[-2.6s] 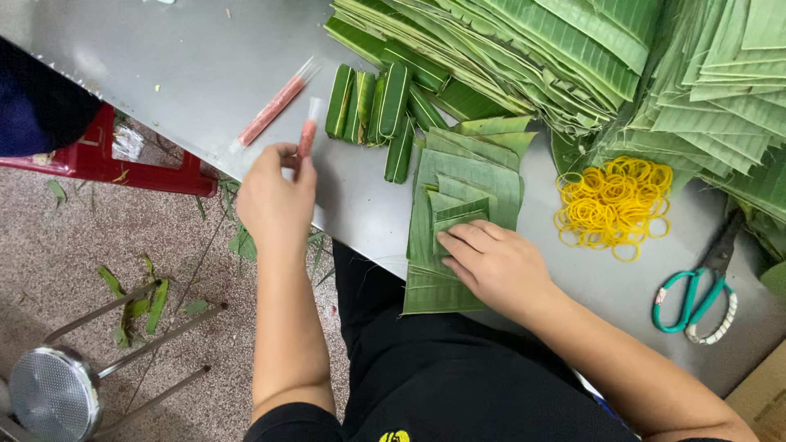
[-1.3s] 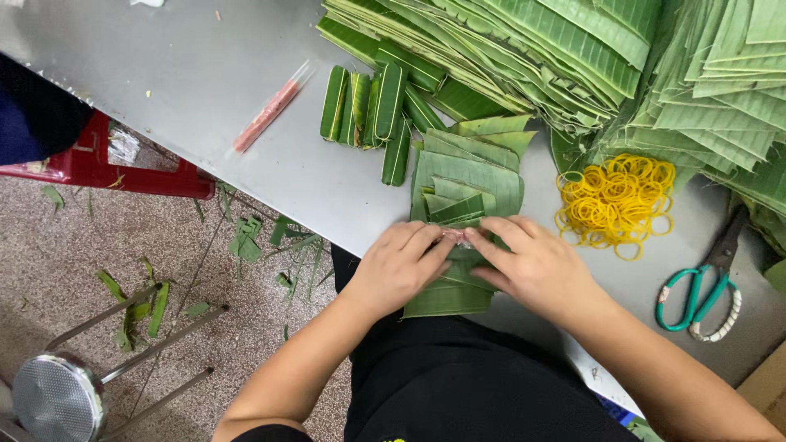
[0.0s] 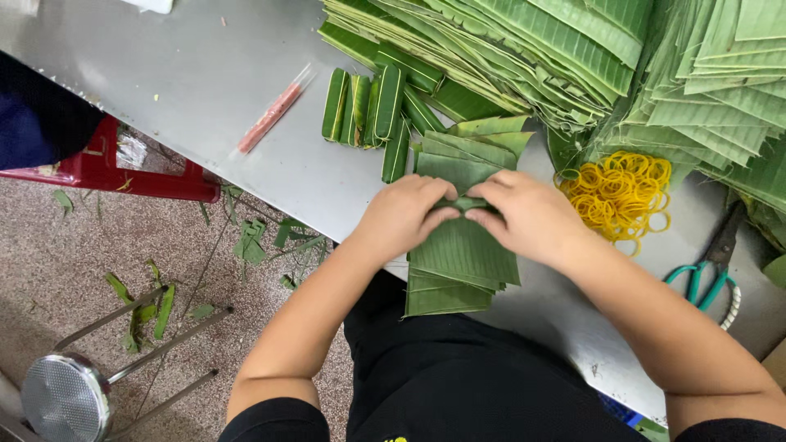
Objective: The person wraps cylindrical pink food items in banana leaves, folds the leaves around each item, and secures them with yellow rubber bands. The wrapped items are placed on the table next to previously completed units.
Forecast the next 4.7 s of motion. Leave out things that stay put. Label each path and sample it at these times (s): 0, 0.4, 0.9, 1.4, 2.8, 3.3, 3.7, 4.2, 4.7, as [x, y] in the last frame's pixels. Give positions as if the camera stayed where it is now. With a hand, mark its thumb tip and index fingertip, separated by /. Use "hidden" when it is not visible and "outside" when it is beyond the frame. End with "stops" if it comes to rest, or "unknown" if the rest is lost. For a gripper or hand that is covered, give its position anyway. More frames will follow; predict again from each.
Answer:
small banana leaf pieces: [467, 204] [455, 190] hidden hidden hidden hidden hidden hidden hidden
banana leaf wrapper: [464, 227] [466, 219] [460, 212] [463, 218] [415, 215] [435, 247] [447, 259] [449, 280] [462, 289]
left hand: [453, 216]/[446, 198] [449, 277]/[455, 256] [443, 250]/[454, 234] [459, 242]/[459, 224] [456, 228]/[450, 187] [461, 260]/[443, 196] [454, 307]/[448, 203] [453, 293]/[477, 239] [461, 287]/[491, 265]
right hand: [472, 218]/[473, 196] [474, 208]/[467, 183] [474, 253]/[470, 224] [473, 249]/[471, 217] [462, 229]/[476, 176] [460, 301]/[446, 234] [475, 299]/[461, 245] [462, 301]/[452, 275] [455, 304]/[453, 274]

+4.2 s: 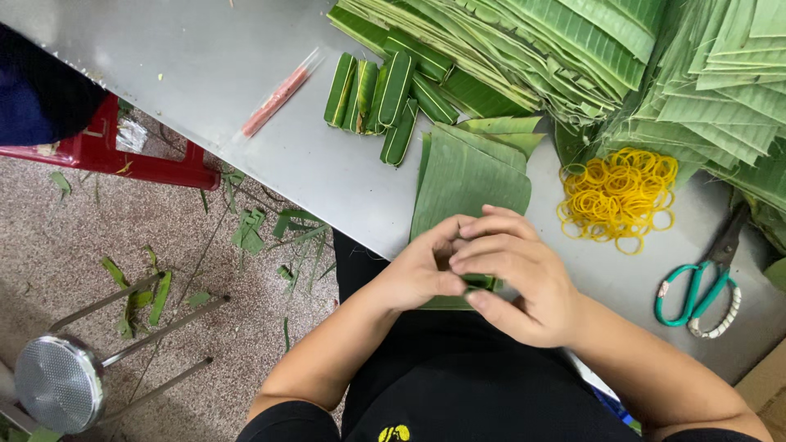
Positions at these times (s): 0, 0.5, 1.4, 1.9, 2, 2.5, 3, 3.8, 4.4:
banana leaf wrapper: [474, 273] [481, 283] [501, 272] [483, 257] [479, 253] [480, 259] [345, 194] [454, 232] [443, 247]
yellow rubber band: hidden hidden hidden hidden hidden hidden [493, 201] [454, 235] [481, 217]
left hand: [462, 288]/[485, 234] [470, 282]/[499, 260] [491, 304]/[487, 236] [482, 304]/[465, 213] [479, 304]/[464, 207] [474, 309]/[474, 207] [344, 250]/[373, 156] [457, 279]/[447, 186] [478, 271]/[422, 219]
right hand: [472, 295]/[462, 270] [464, 298]/[464, 268] [501, 248]/[497, 236] [579, 174]/[591, 169] [579, 182]/[591, 170] [511, 234]/[513, 221] [653, 164]/[638, 200] [480, 283]/[485, 281] [495, 228]/[484, 184]

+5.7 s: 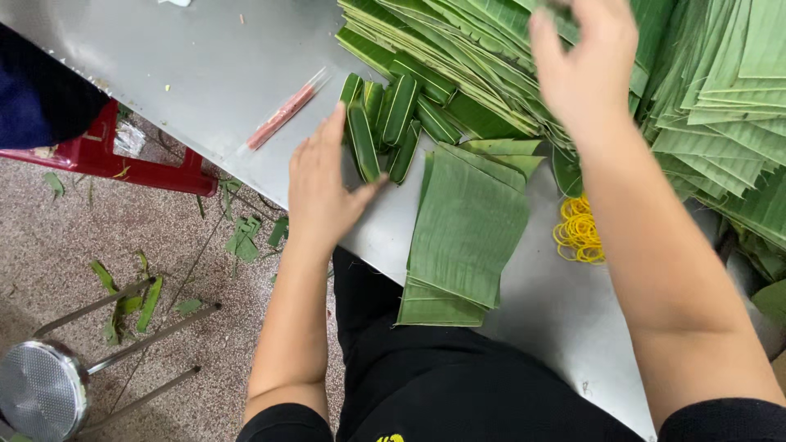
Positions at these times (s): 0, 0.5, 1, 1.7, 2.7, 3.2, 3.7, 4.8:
banana leaf wrapper: [362, 142] [347, 117] stops
yellow rubber band: [361, 142] [346, 118] stops
large banana leaf sheets: [589, 25] [480, 20] [424, 129] [460, 174] [341, 168] [383, 170] [121, 250] [461, 302]
left hand: [387, 183]/[348, 108] [379, 169]/[374, 131] [397, 170]/[401, 144] [345, 184]/[381, 170] [346, 171]/[369, 156] [395, 199]/[400, 184] [105, 247]/[119, 212] [476, 278]/[481, 271]
right hand: [543, 30]/[550, 15] [636, 6]/outside [456, 272]/[454, 256] [534, 210]/[543, 176] [599, 261]/[584, 275] [467, 272]/[463, 288] [454, 277]/[435, 268] [469, 287]/[483, 259]

